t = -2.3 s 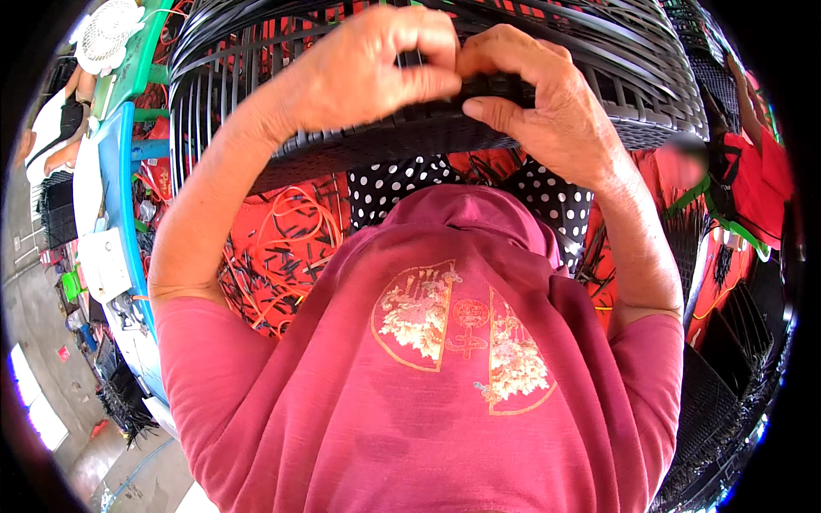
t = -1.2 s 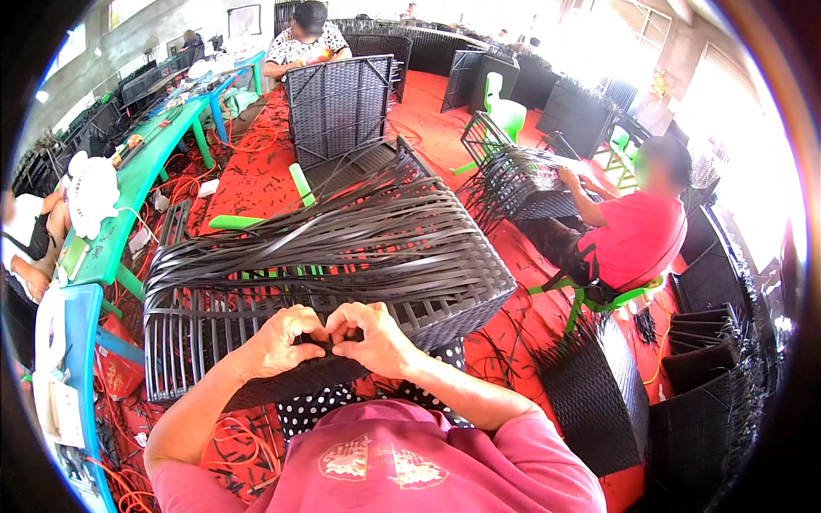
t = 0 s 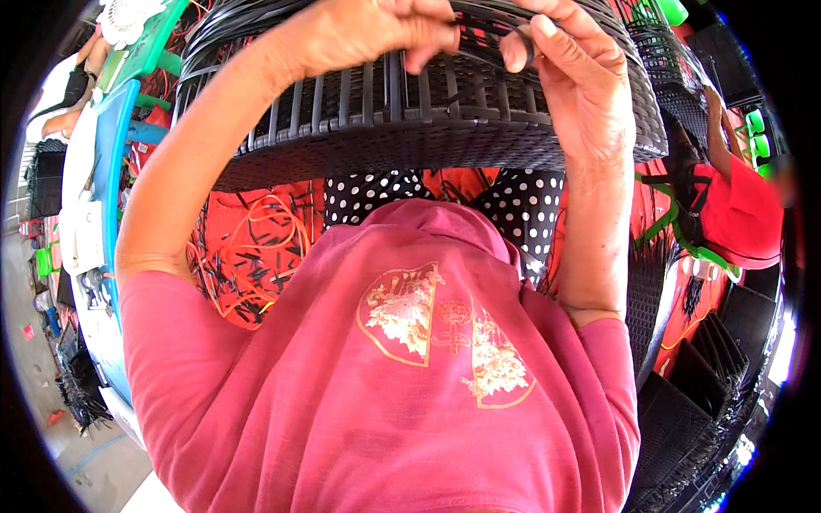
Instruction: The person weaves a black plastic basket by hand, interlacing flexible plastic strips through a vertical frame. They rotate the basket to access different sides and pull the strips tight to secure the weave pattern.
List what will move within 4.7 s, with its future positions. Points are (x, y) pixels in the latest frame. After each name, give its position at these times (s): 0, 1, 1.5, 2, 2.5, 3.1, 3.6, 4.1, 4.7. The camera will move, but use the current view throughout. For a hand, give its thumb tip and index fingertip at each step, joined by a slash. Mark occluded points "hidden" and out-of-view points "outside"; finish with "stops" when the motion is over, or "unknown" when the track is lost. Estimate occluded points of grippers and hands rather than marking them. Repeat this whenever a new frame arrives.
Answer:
black woven plastic basket: (417, 83) (417, 83) (417, 83) (363, 87) (316, 111) (338, 92) (396, 79) (416, 81) (380, 86)
long black plastic strip: (494, 45) (689, 146) (525, 188) (339, 66) hidden hidden (416, 112) (427, 123) (285, 86)
left hand: (455, 40)/(446, 53) outside unknown

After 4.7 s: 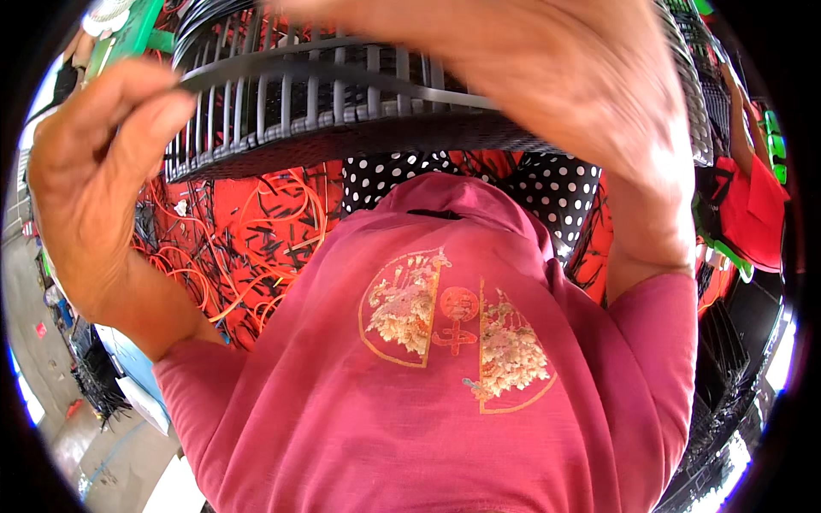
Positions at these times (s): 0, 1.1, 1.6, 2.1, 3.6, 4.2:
black woven plastic basket: (417, 77) (417, 77) (417, 77) (417, 77) (402, 53) (394, 61)
long black plastic strip: (301, 67) (524, 211) (533, 179) (651, 142) (540, 123) (580, 160)
left hand: (175, 110)/(177, 83) (412, 194)/(400, 188) (382, 190)/(375, 186) (440, 216)/(423, 208) (425, 96)/(413, 42) (426, 97)/(413, 72)
right hand: (342, 2)/outside (578, 197)/(553, 167) (583, 194)/(576, 167) (524, 208)/(514, 190) (484, 78)/(462, 87) (469, 81)/(459, 82)

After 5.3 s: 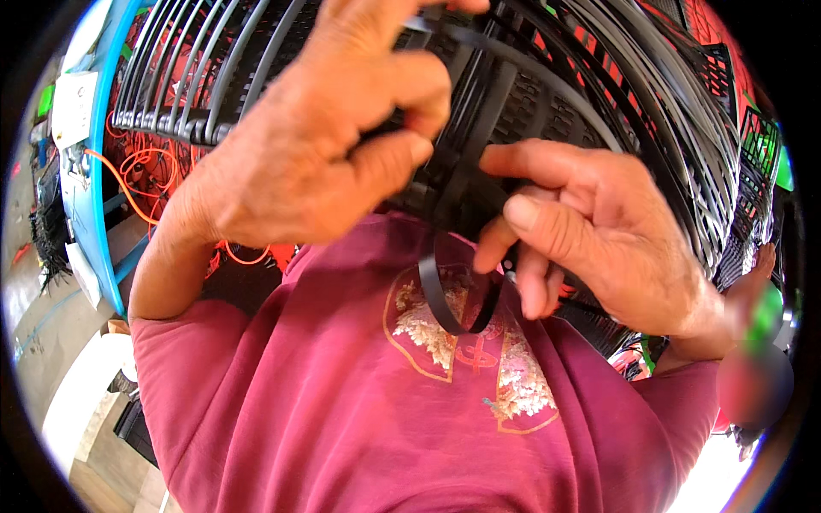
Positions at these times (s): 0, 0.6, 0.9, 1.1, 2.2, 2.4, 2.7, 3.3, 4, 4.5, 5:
black woven plastic basket: (468, 109) (465, 120) (479, 101) (469, 119) (373, 101) (364, 103) (375, 95) (386, 102) (417, 137) (316, 126) (316, 126)
long black plastic strip: (455, 321) (570, 271) (578, 261) (555, 264) (466, 149) (462, 153) (477, 128) (509, 162) (508, 216) (453, 227) (494, 199)
left hand: (422, 134)/(405, 119) (390, 21)/(385, 14) (408, 58)/(439, 41) (404, 64)/(441, 55) (328, 45)/(363, 40) (326, 44)/(361, 39) (339, 33)/(373, 30) (355, 36)/(393, 38) (401, 103)/(420, 98) (324, 39)/(333, 32) (357, 68)/(376, 55)
right hand: (509, 209)/(487, 182) (482, 57)/(473, 65) (531, 104)/(529, 101) (505, 110)/(508, 111) (386, 60)/(397, 57) (393, 63)/(405, 57) (389, 49)/(406, 45) (429, 65)/(441, 63) (458, 95)/(459, 76) (383, 38)/(382, 30) (410, 78)/(433, 96)

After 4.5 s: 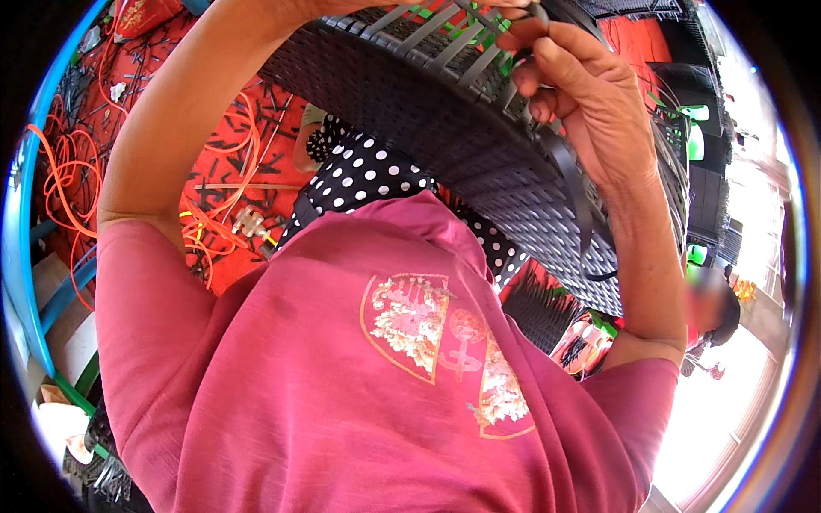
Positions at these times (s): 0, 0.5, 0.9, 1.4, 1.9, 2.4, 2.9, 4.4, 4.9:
long black plastic strip: (575, 186) (568, 175) (556, 171) (537, 162) (552, 176) (545, 165) (541, 154) (518, 133) (583, 144)
left hand: (521, 13)/(501, 10) (431, 52)/(435, 48) (439, 58)/(446, 55) outside (390, 4)/(392, 10) outside outside outside outside
right hand: (555, 37)/(521, 28) (508, 72)/(517, 91) (482, 62)/(488, 80) (463, 3)/(449, 7) outside/(421, 3) outside/(404, 7) outside outside outside

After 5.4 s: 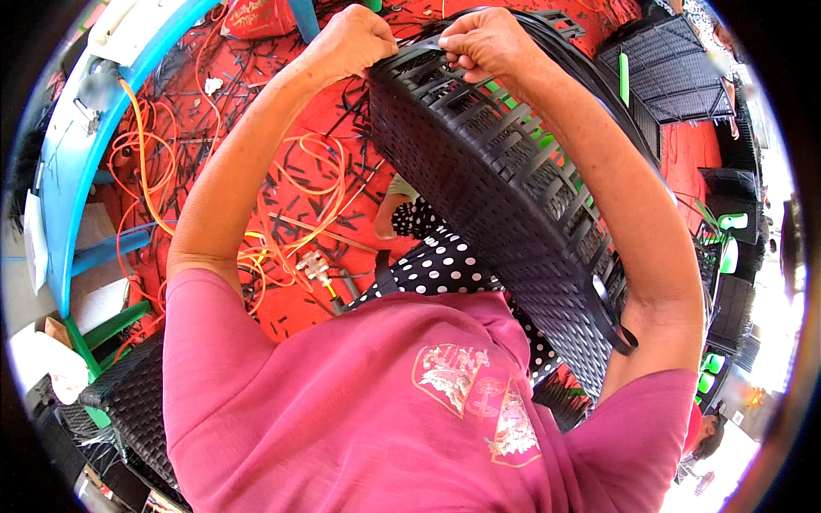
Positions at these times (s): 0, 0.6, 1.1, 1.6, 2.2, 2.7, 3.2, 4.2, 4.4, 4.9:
black woven plastic basket: (526, 186) (526, 186) (526, 186) (526, 186) (528, 165) (522, 161) (525, 154) (599, 249) (618, 257) (612, 251)
long black plastic strip: (605, 305) (610, 321) (610, 327) (624, 323) (626, 326) (416, 36) (354, 46) (533, 178) (589, 207) (583, 198)
left hand: (394, 51)/(389, 52) (395, 61)/(396, 57) (412, 66)/(403, 60) (420, 42)/(413, 43) (415, 24)/(427, 37) (375, 22)/(379, 36) (169, 61)/(182, 63) (349, 1)/(382, 9) (353, 6)/(378, 14) (352, 7)/(369, 18)
right hand: (440, 42)/(440, 50) (460, 60)/(458, 64) (455, 63)/(454, 67) (458, 33)/(455, 34) (439, 37)/(440, 32) (461, 60)/(466, 39) (558, 275)/(569, 165) (679, 346)/(686, 331) (632, 353)/(652, 340) (640, 325)/(649, 321)

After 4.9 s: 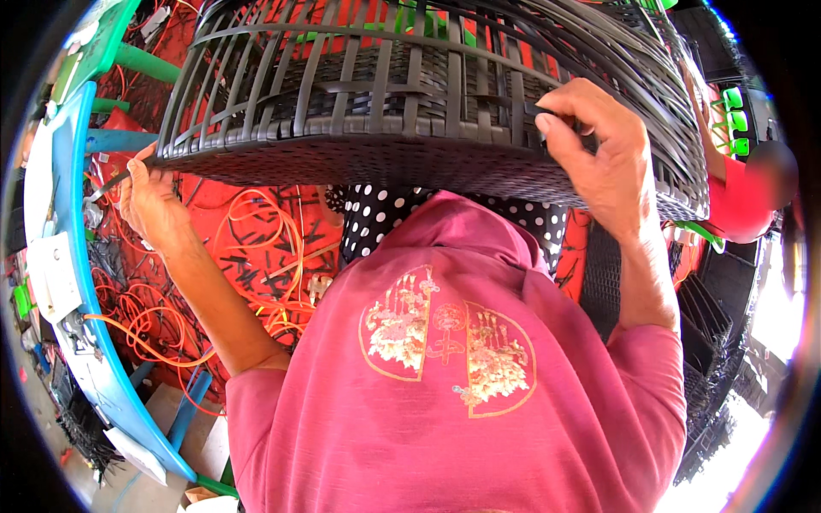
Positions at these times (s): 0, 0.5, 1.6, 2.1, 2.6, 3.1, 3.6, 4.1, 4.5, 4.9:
black woven plastic basket: (430, 90) (398, 98) (375, 93) (373, 86) (412, 88) (413, 93) (453, 98) (481, 100) (499, 99) (513, 105)
long black plastic strip: (346, 87) (296, 120) (255, 104) (233, 108) (322, 101) (325, 93) (378, 103) (366, 125) (330, 109) (402, 109)
left hand: (131, 159)/(148, 145) (134, 139)/(149, 136) (99, 161)/(112, 150) (99, 163)/(114, 148) (103, 178)/(111, 169) (102, 181)/(114, 167) (97, 186)/(106, 177) (111, 198)/(115, 197) (504, 177)/(509, 110) (535, 164)/(547, 123)
right hand: (540, 125)/(549, 112) (543, 93)/(533, 73) (472, 110)/(463, 69) (367, 80)/(378, 65) (561, 76)/(555, 64) (494, 87)/(496, 75) (516, 163)/(555, 113) (564, 174)/(604, 123) (559, 178)/(581, 134) (552, 169)/(572, 136)

